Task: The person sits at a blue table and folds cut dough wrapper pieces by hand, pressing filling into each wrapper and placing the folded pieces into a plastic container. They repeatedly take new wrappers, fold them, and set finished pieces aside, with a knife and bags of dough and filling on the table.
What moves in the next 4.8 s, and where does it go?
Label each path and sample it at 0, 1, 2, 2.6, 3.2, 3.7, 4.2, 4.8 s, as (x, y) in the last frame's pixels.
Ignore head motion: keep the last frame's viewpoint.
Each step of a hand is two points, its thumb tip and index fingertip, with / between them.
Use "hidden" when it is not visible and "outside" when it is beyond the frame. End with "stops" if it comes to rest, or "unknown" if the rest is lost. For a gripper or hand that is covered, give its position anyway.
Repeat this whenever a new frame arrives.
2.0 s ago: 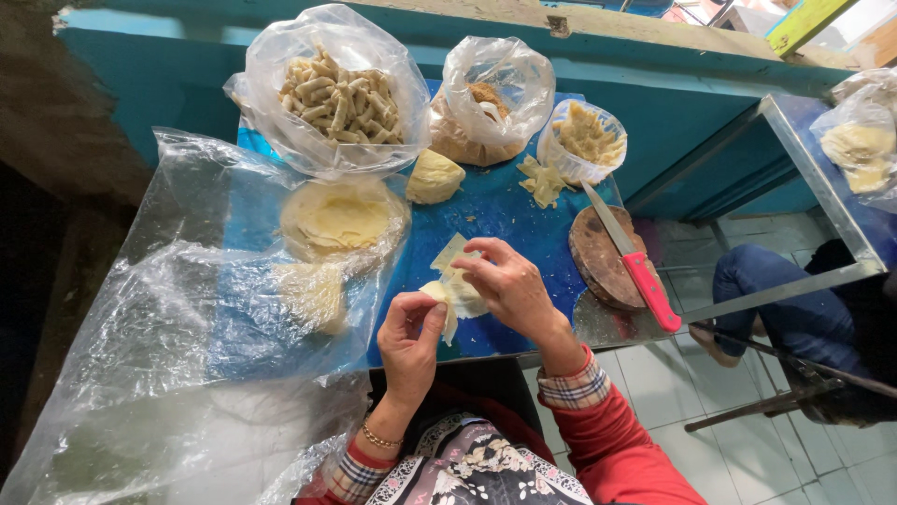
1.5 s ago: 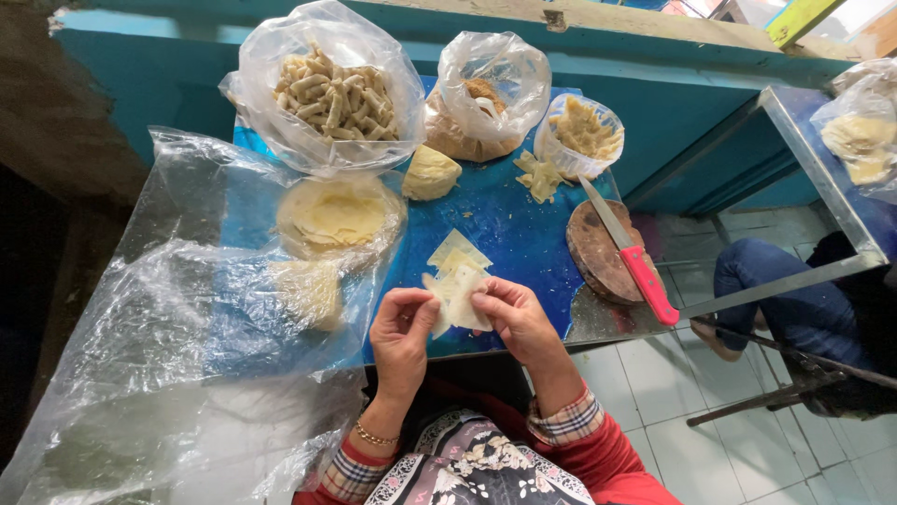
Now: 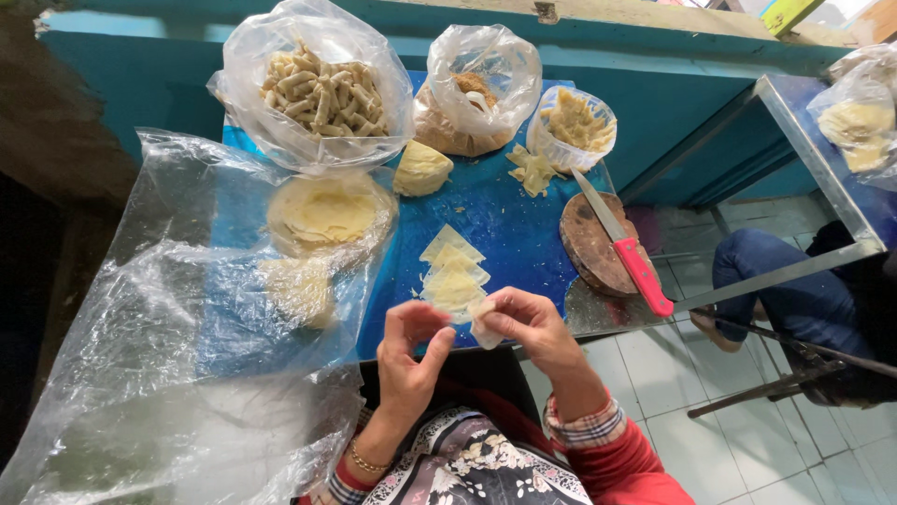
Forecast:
torn squarish dough wrapper piece: (531, 171) (531, 171) (534, 199) (529, 221) (496, 323) (485, 336) (476, 283) (476, 269)
left hand: (448, 329)/(432, 307) (444, 322)/(446, 311) (453, 315)/(454, 306) (461, 294)/(463, 282) (476, 307)/(476, 288) (505, 346)/(501, 299) (467, 279)/(473, 272) (463, 255)/(466, 248)
right hand: (491, 319)/(484, 314) (521, 240)/(523, 236) (547, 190)/(553, 175) (539, 207)/(531, 205) (522, 317)/(507, 294) (514, 323)/(508, 316) (549, 178)/(547, 173) (488, 263)/(478, 249)

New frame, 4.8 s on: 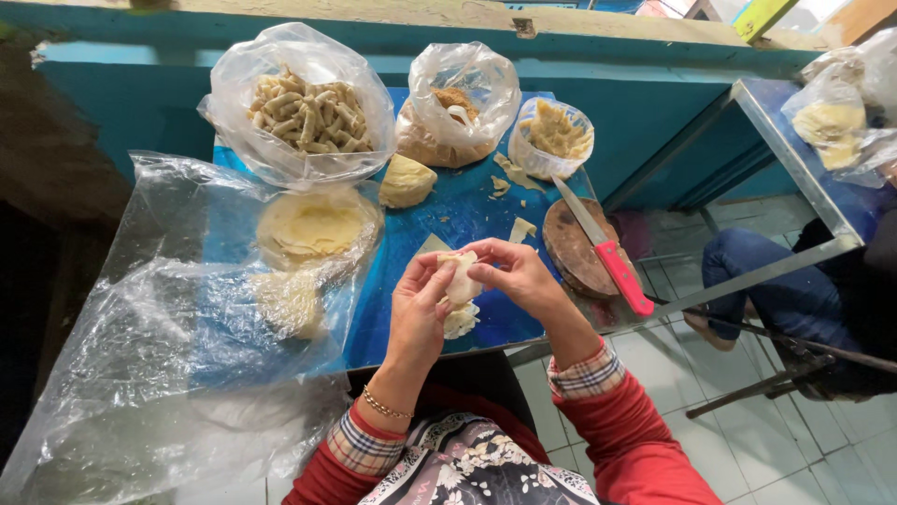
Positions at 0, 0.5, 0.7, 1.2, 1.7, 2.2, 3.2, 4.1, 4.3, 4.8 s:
torn squarish dough wrapper piece: (460, 275) (478, 271) (488, 269) (500, 248) (482, 246) stops
small triangular dough wrapper: (521, 230) (521, 230) (521, 230) (521, 230) (521, 230) (521, 230) (521, 230) (458, 358) (453, 357) (443, 328)
left hand: (448, 262)/(451, 255) (467, 305)/(458, 271) (464, 307)/(459, 281) (442, 311)/(447, 303) (432, 304)/(437, 297) (471, 302)/(458, 272) (441, 305)/(445, 295) (447, 357)/(443, 351) (434, 366)/(431, 358) (433, 342)/(433, 336)
right hand: (473, 270)/(463, 256) (493, 255)/(487, 251) (506, 256)/(498, 251) (516, 236)/(515, 227) (484, 269)/(490, 244) (494, 272)/(489, 265) (536, 193)/(534, 192) (469, 364)/(468, 348) (467, 353)/(470, 342) (459, 331)/(461, 322)

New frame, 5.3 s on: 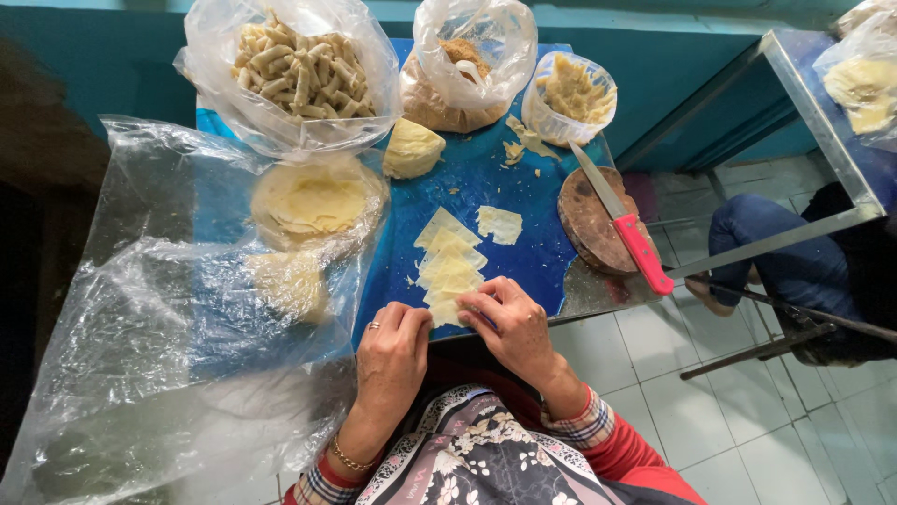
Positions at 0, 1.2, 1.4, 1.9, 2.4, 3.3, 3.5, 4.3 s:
small triangular dough wrapper: (444, 310) (464, 312) stops
left hand: (427, 322)/(425, 319) (446, 329)/(446, 320) (448, 332)/(445, 325) (446, 335)/(446, 323) (452, 337)/(446, 322) (458, 327)/(447, 315) stops
right hand: (463, 313)/(462, 298) (573, 179)/(590, 145) (547, 144)/(562, 109) (547, 143)/(567, 121) (543, 129)/(577, 118) (473, 278)/(445, 265) (480, 258)/(442, 252) (477, 213)/(453, 213)

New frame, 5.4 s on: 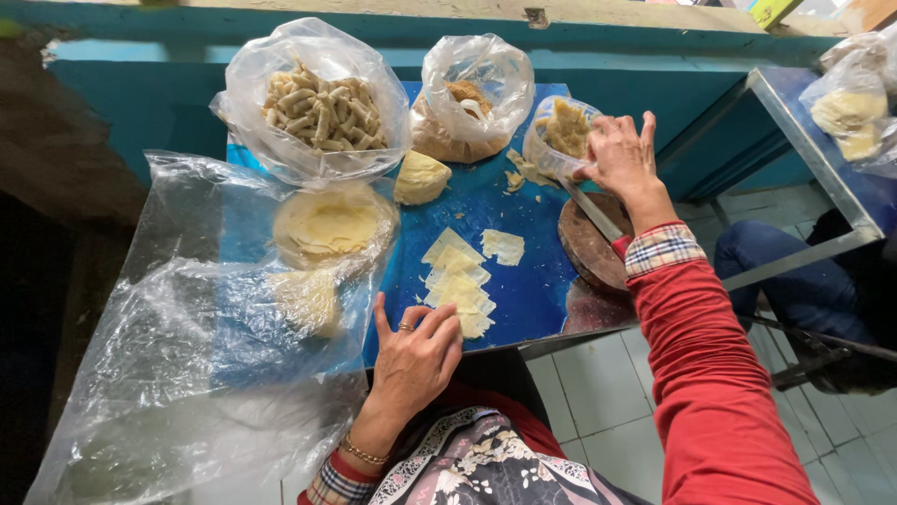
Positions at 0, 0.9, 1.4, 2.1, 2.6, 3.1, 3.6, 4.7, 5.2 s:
small white plastic spoon: (472, 108) (472, 108) (472, 108) (471, 110) (470, 109) (461, 96) (499, 135) (487, 239) (472, 314)
left hand: (459, 340)/(455, 324) (453, 344)/(454, 329) (449, 341)/(452, 328) (448, 338)/(450, 335) (453, 343)/(450, 333) (448, 340)/(444, 333) (433, 333)/(432, 326) (432, 331)/(432, 318) (459, 343)/(465, 318)
right hand: (576, 179)/(593, 161) (489, 222)/(455, 212) (502, 339)/(473, 330) (471, 120)/(489, 113) (469, 112)/(478, 115) (475, 109)/(467, 106) (526, 138)/(520, 138) (513, 233)/(510, 231) (496, 313)/(488, 302)

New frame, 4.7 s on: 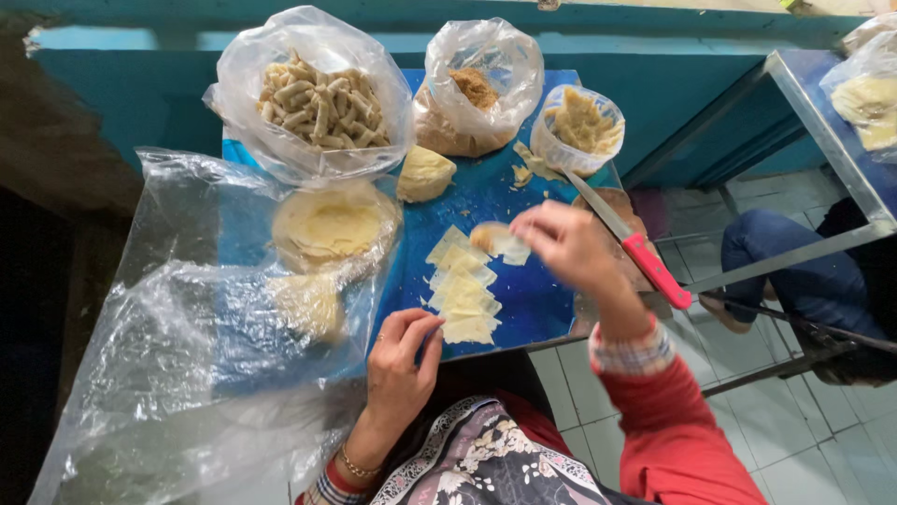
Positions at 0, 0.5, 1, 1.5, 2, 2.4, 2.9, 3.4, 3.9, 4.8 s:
small white plastic spoon: (493, 237) (478, 317) (484, 311) (521, 91) (489, 101) stops
left hand: (437, 333)/(437, 320) (465, 344)/(471, 320) (463, 348)/(465, 323) (440, 346)/(433, 325) (444, 342)/(431, 325) (443, 334)/(434, 321) (442, 333)/(434, 330) (453, 336)/(449, 328) (455, 339)/(459, 333) (454, 326)/(452, 327)
right hand: (521, 231)/(517, 229) (502, 314)/(494, 303) (509, 306)/(502, 296) (549, 87)/(548, 92) (508, 291)/(509, 288) (490, 336)/(499, 323) (488, 332)/(495, 326) (482, 343)/(485, 326) (470, 338)/(469, 324) (472, 345)/(469, 330)

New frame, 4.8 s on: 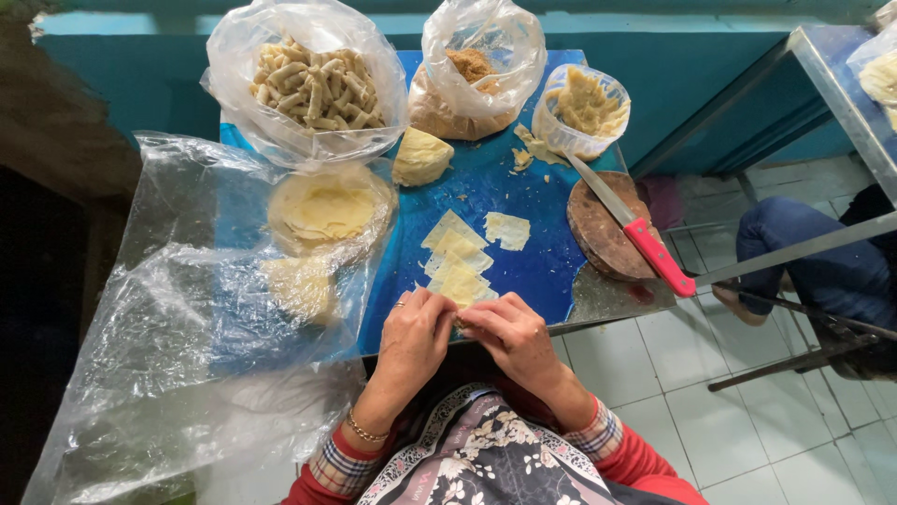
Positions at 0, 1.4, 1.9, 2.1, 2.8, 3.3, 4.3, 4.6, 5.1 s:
left hand: (451, 311)/(449, 312) (438, 292)/(440, 283) (465, 338)/(459, 327) (465, 332)/(462, 327) (464, 336)/(465, 327) (467, 328)/(461, 329) (472, 339)/(463, 336) (467, 339)/(472, 328) (465, 344)/(470, 330)
right hand: (468, 330)/(465, 315) (473, 326)/(481, 324) (472, 327)/(480, 322) (473, 324)/(482, 318) (476, 317)/(478, 315) (477, 330)/(479, 325) stops

